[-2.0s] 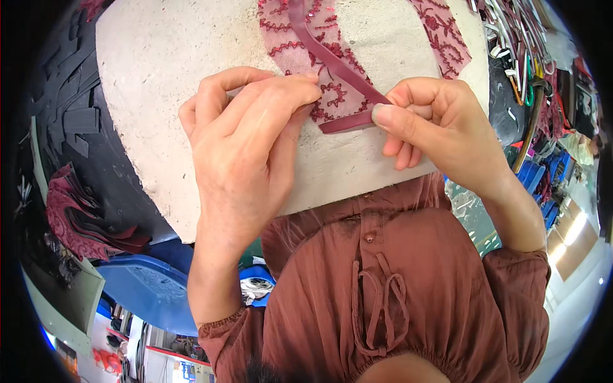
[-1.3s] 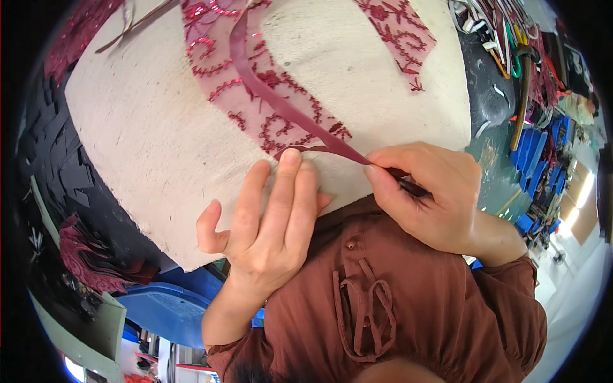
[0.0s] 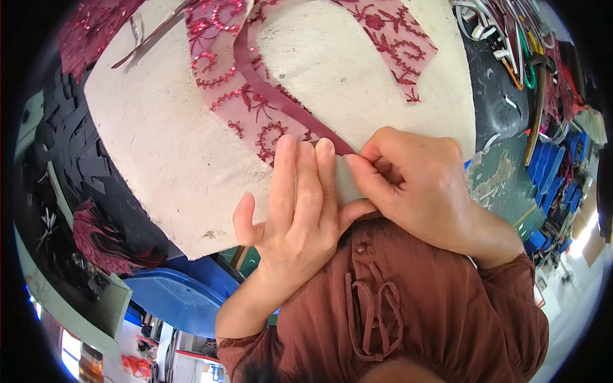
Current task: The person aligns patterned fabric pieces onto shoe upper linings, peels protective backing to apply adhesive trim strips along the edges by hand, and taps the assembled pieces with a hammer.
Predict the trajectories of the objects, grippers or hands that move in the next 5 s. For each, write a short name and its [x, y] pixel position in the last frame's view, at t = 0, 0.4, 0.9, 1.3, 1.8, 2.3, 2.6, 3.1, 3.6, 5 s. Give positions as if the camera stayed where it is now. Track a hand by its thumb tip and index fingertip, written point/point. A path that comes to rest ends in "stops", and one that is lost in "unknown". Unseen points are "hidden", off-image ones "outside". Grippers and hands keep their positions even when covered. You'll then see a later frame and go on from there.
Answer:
maroon sequined lace shoe upper: [220, 53] [254, 92] [244, 62] [239, 55] [263, 25] outside outside outside outside outside
maroon U-shaped trim strip: [257, 81] [286, 100] [305, 98] [301, 99] [299, 81] [313, 53] [326, 20] [307, 70] [294, 52] [321, 13]
left hand: [366, 197]/[312, 150] [362, 207]/[326, 151] [336, 161]/[324, 154] [338, 155]/[316, 136] [345, 153]/[322, 136] [334, 156]/[307, 114] [340, 157]/[306, 116] [336, 146]/[310, 115] [330, 138]/[302, 104] [284, 76]/[288, 56]
right hand: [361, 160]/[381, 163] [287, 74]/[261, 53] [348, 42]/[339, 24] [292, 42]/[292, 35] [330, 52]/[313, 42] [376, 21]/outside unknown

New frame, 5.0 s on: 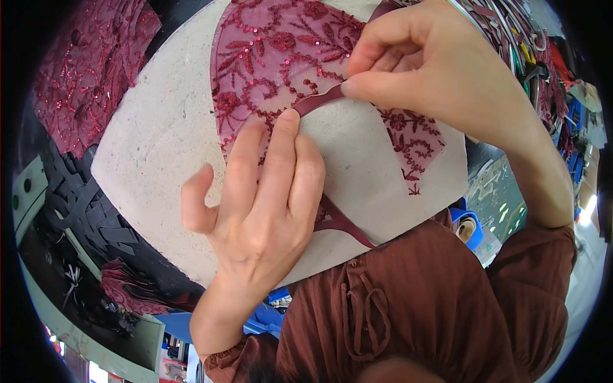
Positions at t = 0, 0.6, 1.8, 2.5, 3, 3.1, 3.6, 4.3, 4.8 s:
maroon sequined lace shoe upper: [283, 53] [286, 48] [298, 46] [303, 42] [301, 44] [301, 44] [292, 50] [310, 44] [303, 40]
maroon U-shaped trim strip: [318, 99] [338, 88] [355, 89] [352, 87] [357, 86] [359, 86] [358, 84] [354, 87] [346, 87]
left hand: [291, 158]/[292, 143] [289, 152]/[312, 101] [312, 142]/[335, 90] [325, 141]/[364, 96] [368, 121]/[371, 94] [374, 115]/[371, 92] [379, 125]/[369, 95] [382, 179]/[368, 102] [378, 184]/[362, 100]
right hand: [358, 75]/[364, 81] [373, 85]/[375, 77] [423, 180]/[429, 179] [414, 189]/[412, 185] [416, 186]/[433, 189] [415, 185]/[432, 188] [412, 182]/[429, 188] [445, 170]/[456, 164] [440, 140]/[448, 136]

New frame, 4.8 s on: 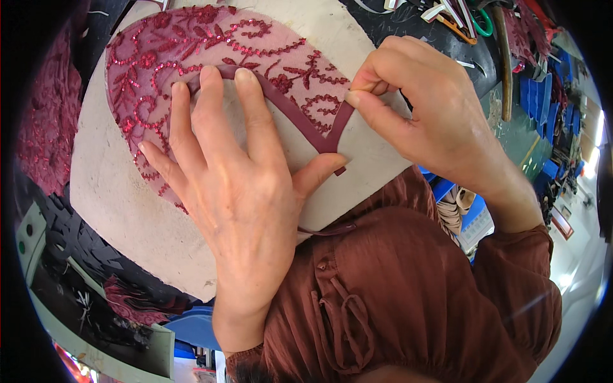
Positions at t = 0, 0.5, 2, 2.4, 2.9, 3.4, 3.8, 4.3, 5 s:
maroon sequined lace shoe upper: [170, 48] [173, 46] [174, 48] [180, 49] [175, 50] [174, 50] [172, 51] [172, 65] [176, 66]
maroon U-shaped trim strip: [227, 71] [226, 68] [209, 75] [209, 75] [204, 75] [207, 75] [201, 79] [275, 102] [204, 91]
left hand: [309, 162]/[241, 78] [303, 156]/[242, 78] [335, 153]/[304, 100] [327, 159]/[326, 126] [304, 177]/[294, 123] [262, 146]/[275, 104] [293, 153]/[271, 86] [273, 120]/[229, 60] unknown
right hand: [366, 93]/[373, 86] [370, 154]/[346, 127] [359, 97]/[377, 84] [400, 68]/[411, 55] [375, 159]/[345, 122] [361, 147]/[318, 117] [345, 158]/[304, 123] [311, 68]/[257, 50] [209, 22]/[205, 12]

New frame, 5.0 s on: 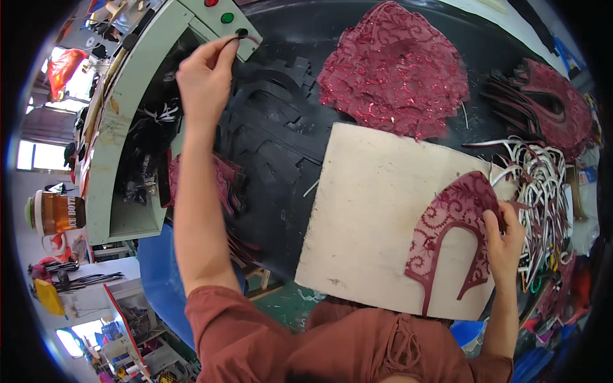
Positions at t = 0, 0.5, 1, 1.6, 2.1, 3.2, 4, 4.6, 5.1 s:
maroon sequined lace shoe upper: [465, 203] [544, 348] [566, 316] [457, 138] [442, 159] [430, 160] [393, 166] [394, 166] [433, 133]
maroon U-shaped trim strip: [460, 224] [516, 352] [541, 324] [455, 169] [440, 181] [411, 196] [409, 192] [407, 192] [449, 195]
black U-shaped lining piece: [244, 81] [448, 292] [443, 186] [465, 190] [465, 190] [465, 190] [465, 190] [424, 211] [454, 201]
left hand: [235, 44]/[233, 38] [510, 267]/[512, 251] [439, 226]/[452, 198] [414, 175]/[414, 151] [405, 187]/[407, 175] [383, 225]/[383, 201] [396, 252]/[409, 228] [408, 254]/[410, 225] [453, 210]/[462, 179]

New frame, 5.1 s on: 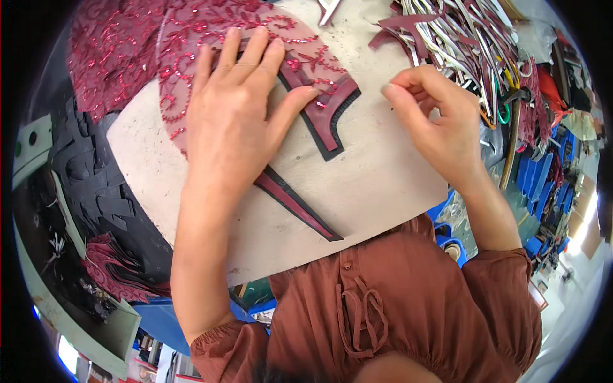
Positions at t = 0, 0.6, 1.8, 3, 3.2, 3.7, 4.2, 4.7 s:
maroon sequined lace shoe upper: [216, 24] [224, 26] [211, 38] [211, 38] [211, 22] [80, 271] [98, 261] [98, 261]
maroon U-shaped trim strip: [292, 72] [282, 75] [230, 51] [230, 51] [234, 41] [94, 288] [97, 280] [97, 280]
black U-shaped lining piece: [285, 81] [283, 88] [231, 60] [231, 60] [235, 50] [99, 290] [100, 284] [100, 284]
hammer with wooden handle: [512, 146] [524, 118] outside [225, 218] [376, 4] [527, 94] [526, 129] [526, 129]
left hand: [300, 90]/[279, 43] [313, 133]/[264, 40] [165, 118]/[164, 82] [123, 168]/[115, 146] [180, 49]/[159, 35] [85, 299]/[77, 297] unknown
right hand: [394, 95]/[402, 94] [524, 109]/[529, 113] [338, 51]/[330, 11] [247, 189]/[190, 174] [415, 68]/[408, 25] [514, 101]/[521, 97] [475, 40]/[478, 17] unknown

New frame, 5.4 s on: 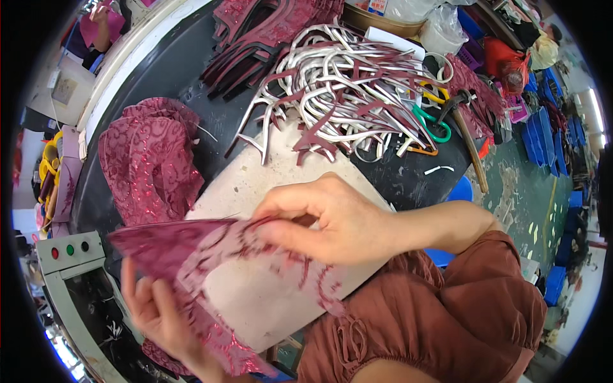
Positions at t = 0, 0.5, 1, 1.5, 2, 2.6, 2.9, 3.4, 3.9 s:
maroon sequined lace shoe upper: [187, 251] [265, 218] stops
maroon trim strip with white backing: hidden hidden [343, 76] [371, 99] [367, 156] [349, 186] [312, 199] [278, 268] [264, 267]
small white backing paper strip: hidden hidden hidden [397, 118] [374, 196] [389, 197] hidden hidden hidden
left hand: [156, 281]/[130, 258] [242, 250]/[228, 231] [346, 198]/[348, 177] [358, 180]/[358, 160] [364, 204]/[363, 199] [353, 231]/[352, 222] [310, 246]/[307, 228] [251, 311]/[246, 300] [256, 323]/[232, 309]
right hand: [262, 235]/[252, 227] [360, 51]/[355, 47] [363, 88]/[368, 85] [380, 115]/[369, 113] [392, 197]/[389, 188] [405, 192]/[399, 194] [449, 237]/[440, 234] [288, 263]/[277, 260] [277, 313]/[258, 310]

